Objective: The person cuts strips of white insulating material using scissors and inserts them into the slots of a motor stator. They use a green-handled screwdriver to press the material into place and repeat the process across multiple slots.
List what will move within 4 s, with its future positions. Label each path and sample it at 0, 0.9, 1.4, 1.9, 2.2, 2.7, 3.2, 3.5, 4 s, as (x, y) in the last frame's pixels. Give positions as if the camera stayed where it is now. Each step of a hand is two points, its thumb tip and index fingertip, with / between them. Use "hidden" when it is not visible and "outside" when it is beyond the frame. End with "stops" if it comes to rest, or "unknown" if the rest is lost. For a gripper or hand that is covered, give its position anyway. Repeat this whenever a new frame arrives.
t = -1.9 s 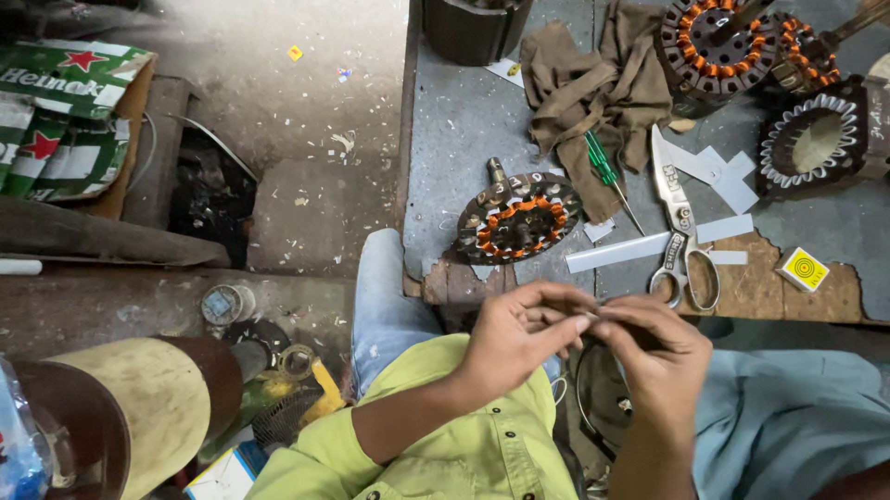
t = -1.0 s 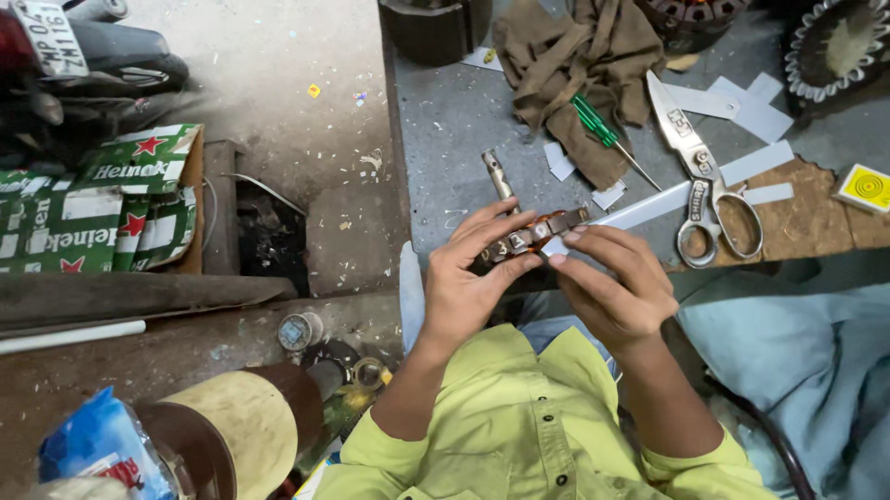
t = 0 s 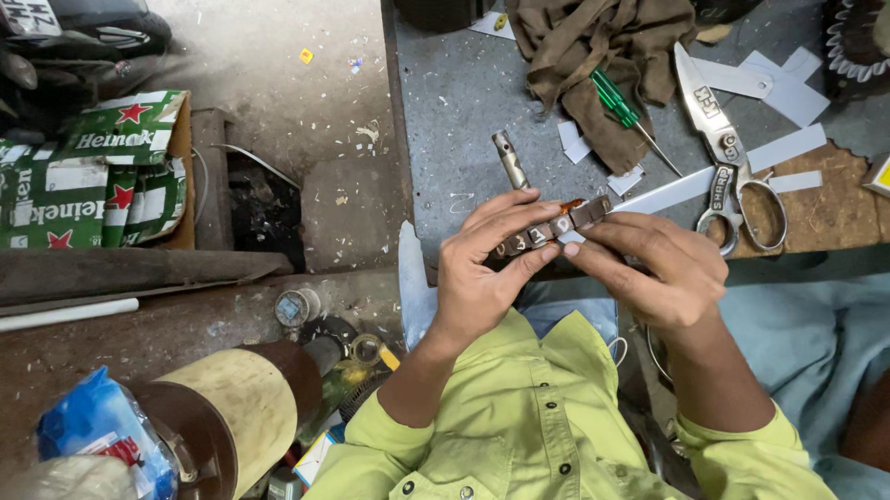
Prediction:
dark stator with copper windings and shaft: (548, 229) (548, 235) (551, 246) (557, 271) (559, 271) (547, 276) (526, 72) (509, 68) (509, 68)
left hand: (557, 250)/(551, 210) (546, 257)/(545, 213) (562, 280)/(542, 213) (569, 296)/(542, 244) (567, 292)/(546, 250) (528, 226)/(534, 202) (523, 71)/(525, 37) (520, 124)/(489, 52) (532, 213)/(516, 166)
right hand: (578, 250)/(572, 236) (591, 271)/(564, 246) (567, 255)/(599, 196) (576, 269)/(589, 248) (577, 266)/(587, 251) (573, 288)/(585, 261) (633, 273)/(639, 256) (697, 217)/(707, 194) unknown

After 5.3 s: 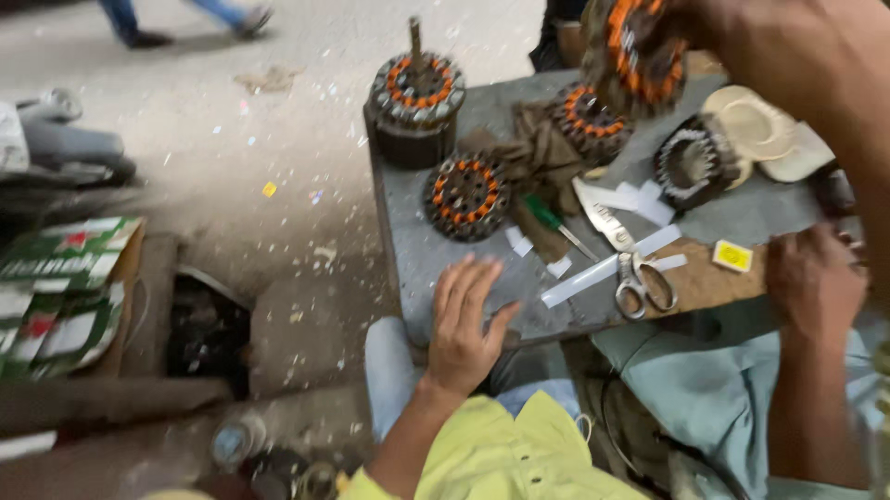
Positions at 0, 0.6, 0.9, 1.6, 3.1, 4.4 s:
brass-edged stator marked 50: (637, 50) (506, 318) (498, 304) (499, 312) (494, 270) (500, 262)
large metal scissors: (623, 247) (623, 247) (623, 247) (623, 247) (623, 247) (632, 396)
left hand: (517, 302)/(494, 261) (501, 328)/(491, 287) (496, 317)/(479, 281) (507, 330)/(501, 295) (480, 277)/(449, 248) (557, 303)/(552, 283)
right hand: (646, 77)/(628, 71) (513, 263)/(498, 238) (560, 295)/(569, 284) (521, 311)/(529, 313) (609, 210)/(606, 183) (619, 451)/(630, 397)

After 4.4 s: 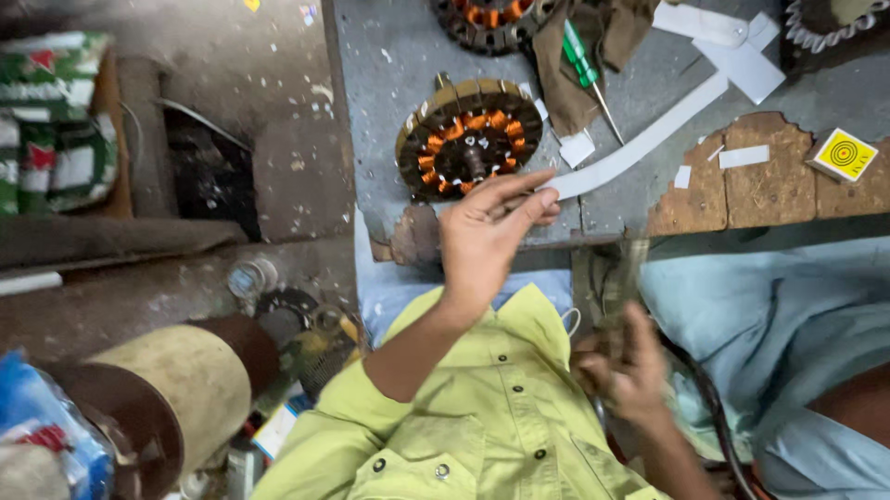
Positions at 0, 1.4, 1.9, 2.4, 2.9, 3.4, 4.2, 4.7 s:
brass-edged stator marked 50: (470, 140) (470, 140) (470, 140) (488, 156) (493, 189) (502, 196) stops
large metal scissors: (622, 306) (687, 164) (683, 129) stops
small white insulation piece: hidden (580, 211) (608, 234) (565, 222) (518, 209) (520, 214) (512, 208) (510, 206)
left hand: (549, 196)/(549, 166) (568, 215)/(580, 193) (588, 239)/(574, 186) (486, 184)/(473, 132) (489, 219)/(479, 165) (502, 228)/(492, 174) (495, 216)/(490, 169) (489, 219)/(485, 170)
right hand: (591, 355)/(622, 301) (655, 229)/(707, 156) (631, 228)/(636, 216) (598, 215)/(613, 194) (526, 225)/(520, 217) (535, 219)/(526, 209) (528, 220)/(500, 208) (527, 244)/(499, 199)

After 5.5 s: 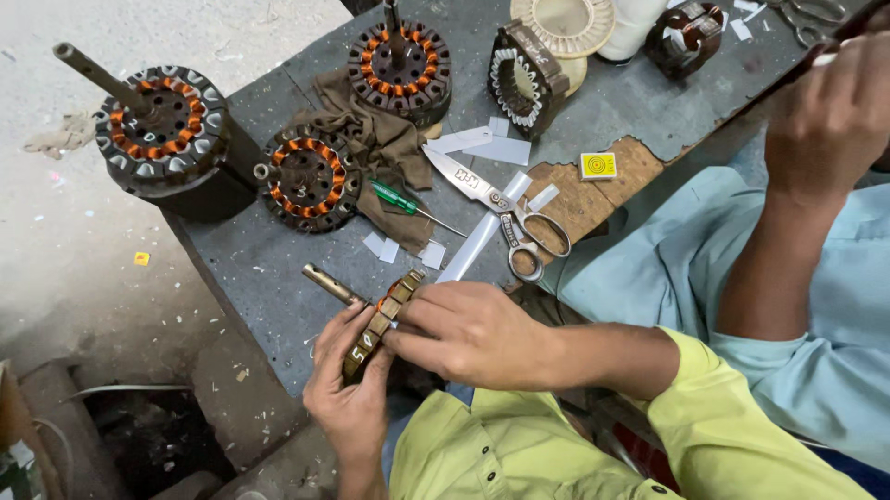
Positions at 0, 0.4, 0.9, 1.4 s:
brass-edged stator marked 50: (380, 325) (378, 329) (397, 347) (403, 343)
small white insulation piece: (394, 325) (403, 332) (413, 340) (419, 338)
left hand: (391, 341)/(365, 311) (404, 345)/(362, 312) (429, 357)/(376, 337) (422, 353)/(375, 336)
right hand: (422, 354)/(394, 335) (408, 331)/(390, 289) (414, 337)/(419, 317) (426, 327)/(422, 312)

